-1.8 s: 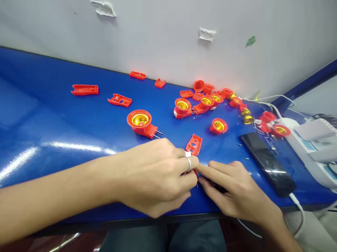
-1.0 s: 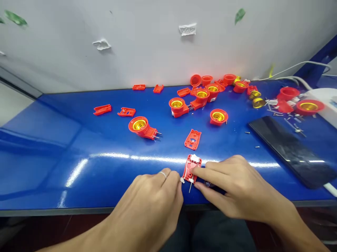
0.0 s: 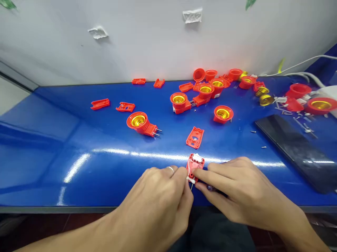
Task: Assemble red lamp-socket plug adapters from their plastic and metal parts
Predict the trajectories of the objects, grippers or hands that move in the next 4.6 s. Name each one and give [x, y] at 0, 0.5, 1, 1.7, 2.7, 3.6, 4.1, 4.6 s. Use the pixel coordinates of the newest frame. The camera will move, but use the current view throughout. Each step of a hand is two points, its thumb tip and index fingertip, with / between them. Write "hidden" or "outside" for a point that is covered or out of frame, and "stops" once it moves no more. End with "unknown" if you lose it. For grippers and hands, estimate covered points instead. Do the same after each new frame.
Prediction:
red adapter housing with white switch and metal pins: [195, 169] [195, 169] [196, 170] [196, 170] [194, 168] [186, 169] [186, 169] [186, 165]
left hand: [180, 182]/[177, 203] [177, 181]/[170, 199] [175, 182]/[174, 199] [173, 187]/[172, 201] [174, 178]/[169, 190] [162, 174]/[182, 180] [163, 175]/[182, 179] [173, 183]/[166, 188]
right hand: [204, 183]/[193, 177] [202, 183]/[191, 175] [203, 181]/[194, 178] [202, 181]/[192, 177] [205, 184]/[192, 182] [198, 185]/[184, 183] [200, 182]/[187, 184] [194, 178]/[186, 172]

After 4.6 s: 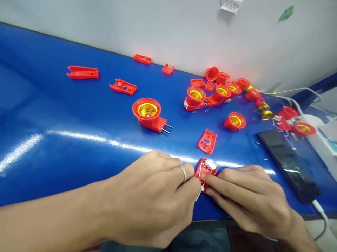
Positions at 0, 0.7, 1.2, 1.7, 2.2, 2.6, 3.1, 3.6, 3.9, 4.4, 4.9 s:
red adapter housing with white switch and metal pins: [205, 172] [204, 173] [203, 171] [197, 174] [199, 174] [197, 173] [197, 173] [199, 173] stops
small black screwdriver: hidden hidden [231, 228] [227, 225] [221, 220] [212, 212] [213, 209] [217, 209] [221, 208] stops
left hand: [191, 193]/[180, 199] [189, 200]/[183, 204] [194, 180]/[187, 189] [201, 187]/[183, 206] [206, 187]/[176, 217] [194, 191]/[175, 208] [192, 192]/[175, 209] [197, 190]/[171, 209] [197, 187]/[179, 200] [200, 188]/[179, 203] [199, 186]/[178, 205]
right hand: [213, 188]/[204, 180] [211, 187]/[207, 184] [212, 201]/[212, 199] [217, 201]/[216, 207] [218, 199]/[214, 211] [211, 199]/[215, 224] [211, 197]/[214, 220] [215, 197]/[216, 222] [208, 197]/[214, 223] [210, 196]/[217, 226] [209, 194]/[217, 223]

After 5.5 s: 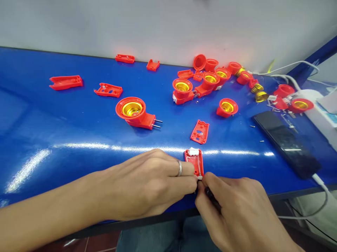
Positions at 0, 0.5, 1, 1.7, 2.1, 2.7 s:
red adapter housing with white switch and metal pins: [194, 164] [193, 162] [194, 159] [194, 162] [193, 157] [204, 172]
small black screwdriver: [212, 197] [205, 189] [222, 165] [218, 165] [245, 166] [249, 197]
left hand: [187, 177]/[174, 198] [189, 177]/[187, 195] [183, 168]/[191, 179] [188, 176]/[191, 188] [190, 170]/[193, 172] [195, 179]/[207, 167]
right hand: [205, 183]/[209, 205] [206, 182]/[210, 203] [200, 164]/[219, 182] [202, 173]/[224, 180] [211, 174]/[204, 159] [214, 174]/[208, 170]

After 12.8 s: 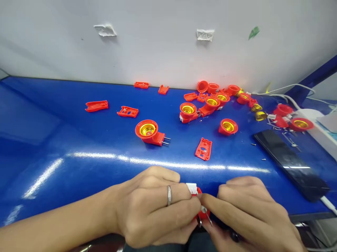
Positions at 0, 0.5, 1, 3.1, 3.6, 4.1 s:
red adapter housing with white switch and metal pins: [197, 200] [198, 203] [199, 200] [197, 186] [195, 186] [200, 180]
small black screwdriver: [233, 235] [231, 243] [253, 245] [231, 227] [229, 228] hidden
left hand: [190, 206]/[191, 217] [198, 205]/[180, 227] [203, 218]/[194, 217] unknown
right hand: [208, 204]/[203, 202] [230, 210]/[217, 229] [221, 221]/[208, 218] [234, 207]/[207, 205] [235, 209]/[209, 209] [213, 203]/[202, 208]

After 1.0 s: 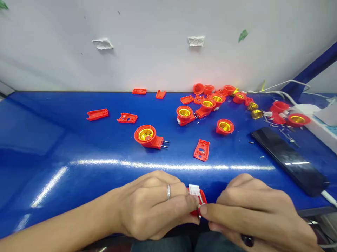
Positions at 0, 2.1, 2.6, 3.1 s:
red adapter housing with white switch and metal pins: [196, 200] [194, 187] [193, 187] [198, 180]
small black screwdriver: [247, 240] [227, 224] [225, 225] hidden
right hand: [218, 219]/[205, 217] [229, 205]/[205, 205] [229, 207]/[207, 208] [210, 202]/[201, 208]

